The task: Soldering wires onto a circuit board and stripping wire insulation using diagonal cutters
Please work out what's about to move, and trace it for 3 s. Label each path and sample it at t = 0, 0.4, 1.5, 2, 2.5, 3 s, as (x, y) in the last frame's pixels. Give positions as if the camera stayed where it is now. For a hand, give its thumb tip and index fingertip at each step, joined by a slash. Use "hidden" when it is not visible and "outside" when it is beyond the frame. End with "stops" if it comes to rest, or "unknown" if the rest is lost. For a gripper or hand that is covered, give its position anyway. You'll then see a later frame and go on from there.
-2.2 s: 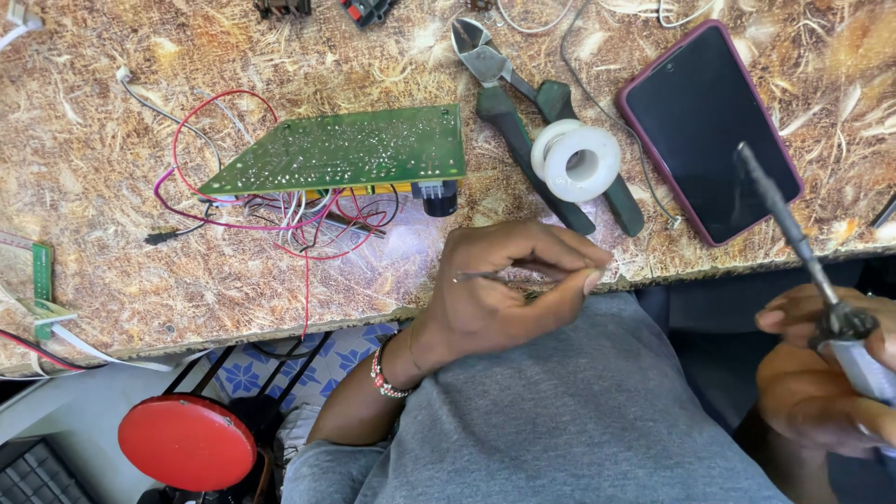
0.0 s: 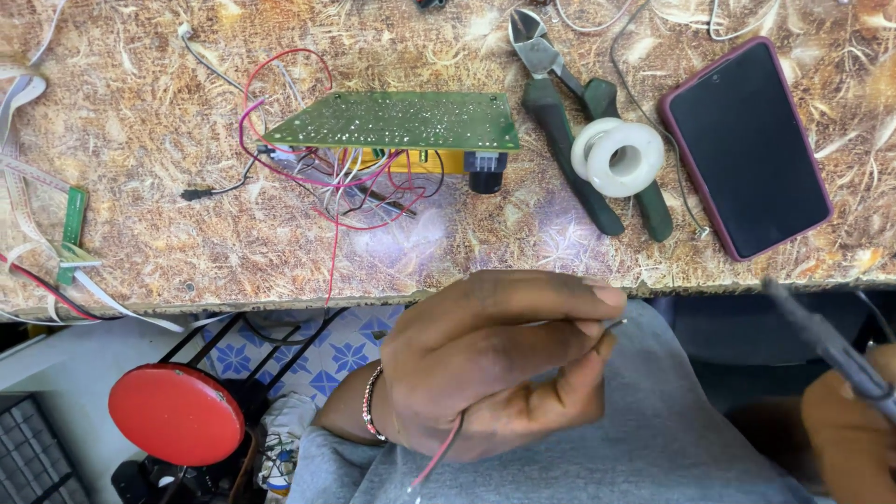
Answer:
soldering iron: (846, 361) (793, 422) (796, 432) (814, 365) (845, 249) (861, 232)
short red and black wires: (518, 378) (513, 394) (521, 386) (494, 359) (500, 345) (485, 355)
left hand: (602, 349)/(587, 343) (588, 345)/(575, 363) (592, 366)/(579, 368) (583, 357)/(542, 341) (597, 359)/(568, 350) (596, 389)/(563, 377)
right hand: (894, 382)/(839, 406) (841, 402)/(890, 414) (826, 410)/(883, 410) unknown

